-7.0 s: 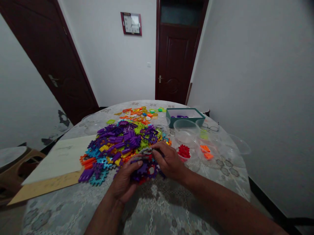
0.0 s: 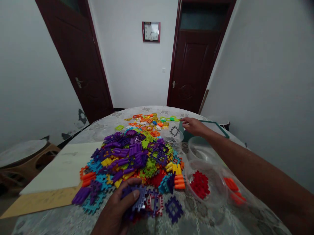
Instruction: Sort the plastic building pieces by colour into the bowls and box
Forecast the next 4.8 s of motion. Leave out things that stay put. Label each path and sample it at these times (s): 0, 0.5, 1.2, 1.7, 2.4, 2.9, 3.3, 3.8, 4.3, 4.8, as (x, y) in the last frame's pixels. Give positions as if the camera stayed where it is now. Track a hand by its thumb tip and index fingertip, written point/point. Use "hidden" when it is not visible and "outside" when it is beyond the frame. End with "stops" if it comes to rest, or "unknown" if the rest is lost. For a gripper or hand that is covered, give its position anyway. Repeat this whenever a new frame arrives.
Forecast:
handful of mostly purple pieces: (136, 199) (139, 198) (129, 199) (133, 203) (137, 202) (137, 204) (137, 204) (135, 204) (137, 210) (138, 207)
dark purple toothed piece: hidden hidden hidden hidden hidden hidden hidden hidden (144, 199) (177, 166)
left hand: (140, 188)/(140, 181) (137, 189)/(137, 181) (132, 194)/(132, 182) (134, 191)/(135, 186) (136, 189)/(138, 186) (137, 190)/(138, 187) (138, 191)/(140, 187) (135, 190)/(138, 187) (138, 201)/(142, 191) (140, 203)/(142, 186)
right hand: (185, 126)/(181, 122) (203, 137)/(196, 135) (173, 176)/(165, 169) (160, 203)/(154, 191) (194, 145)/(190, 138) (193, 140)/(188, 140) (190, 140)/(186, 141) (178, 149)/(174, 145) (149, 204)/(142, 197) (183, 163)/(187, 170)

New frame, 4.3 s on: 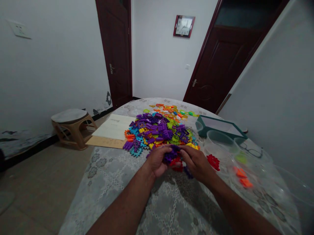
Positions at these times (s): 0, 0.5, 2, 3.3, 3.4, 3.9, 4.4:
dark purple toothed piece: (177, 150) (198, 140) hidden hidden hidden hidden hidden
purple square tile: hidden hidden hidden (176, 152) (176, 152) (187, 146) hidden
left hand: (173, 150)/(174, 146) (174, 151)/(174, 145) (169, 149)/(174, 146) (178, 149)/(176, 146) (178, 150)/(177, 147) (174, 147)/(175, 147) (166, 148)/(170, 143)
right hand: (180, 152)/(174, 149) (204, 138)/(206, 144) (196, 149)/(192, 146) (200, 133)/(198, 130) (192, 142)/(189, 137) (192, 146)/(189, 141) unknown

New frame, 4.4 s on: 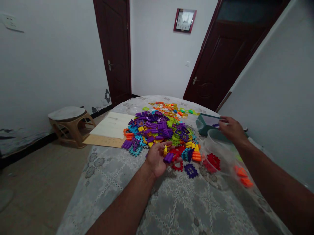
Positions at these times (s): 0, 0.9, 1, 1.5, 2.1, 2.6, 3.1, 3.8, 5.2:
purple peg piece: (168, 158) (188, 149) (197, 141) hidden hidden hidden hidden hidden hidden
yellow peg piece: (165, 150) (169, 152) (170, 151) (168, 150) (172, 154) (175, 154) (183, 167) (195, 126) (195, 128)
red toothed piece: hidden hidden hidden (175, 160) (184, 163) (215, 156) hidden hidden hidden
left hand: (166, 147)/(170, 142) (170, 154)/(172, 143) (171, 156)/(173, 143) (174, 154)/(175, 142) (182, 157)/(182, 146) (187, 156)/(182, 146) (191, 161)/(189, 152) (177, 149)/(177, 148) (140, 139)/(129, 133)

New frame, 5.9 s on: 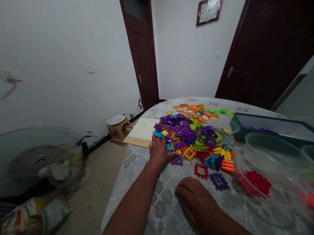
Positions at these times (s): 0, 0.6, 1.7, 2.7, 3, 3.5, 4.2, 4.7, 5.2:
yellow square frame piece: hidden hidden hidden hidden hidden hidden (187, 144) (197, 160) (198, 159)
handful of purple and blue pieces: hidden hidden hidden hidden hidden hidden (185, 155) (189, 160) (189, 160)
left hand: (176, 153)/(166, 142) (187, 155)/(177, 142) (184, 149)/(183, 143) (182, 153)/(186, 147) (179, 151)/(183, 147) (175, 145)/(177, 143) (193, 153)/(190, 149) (199, 165)/(202, 166) (198, 152)/(196, 159)
right hand: (184, 198)/(176, 197) (183, 198)/(178, 198) (183, 200)/(179, 198) (182, 199)/(177, 196) (176, 193)/(176, 192) (180, 194)/(176, 192) (194, 196)/(183, 190) (203, 165)/(201, 156) (206, 165)/(204, 163)

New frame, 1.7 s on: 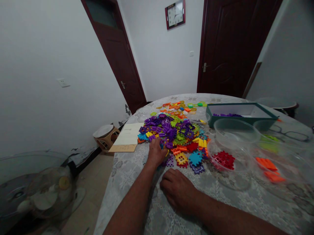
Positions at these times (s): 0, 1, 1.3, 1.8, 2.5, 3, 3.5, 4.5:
yellow square frame piece: hidden hidden hidden hidden (167, 141) (177, 154) (178, 152) (194, 153)
left hand: (166, 147)/(164, 141) (164, 150)/(167, 144) (161, 149)/(164, 144) (158, 144)/(159, 142) (167, 148)/(166, 145) (172, 158)/(174, 158) (171, 147)/(173, 153) (163, 140)/(169, 145)
right hand: (167, 192)/(164, 192) (166, 192)/(161, 190) (163, 188)/(162, 187) (167, 188)/(162, 187) (172, 186)/(162, 183) (178, 157)/(177, 150) (180, 156)/(179, 155) (194, 155)/(194, 157)

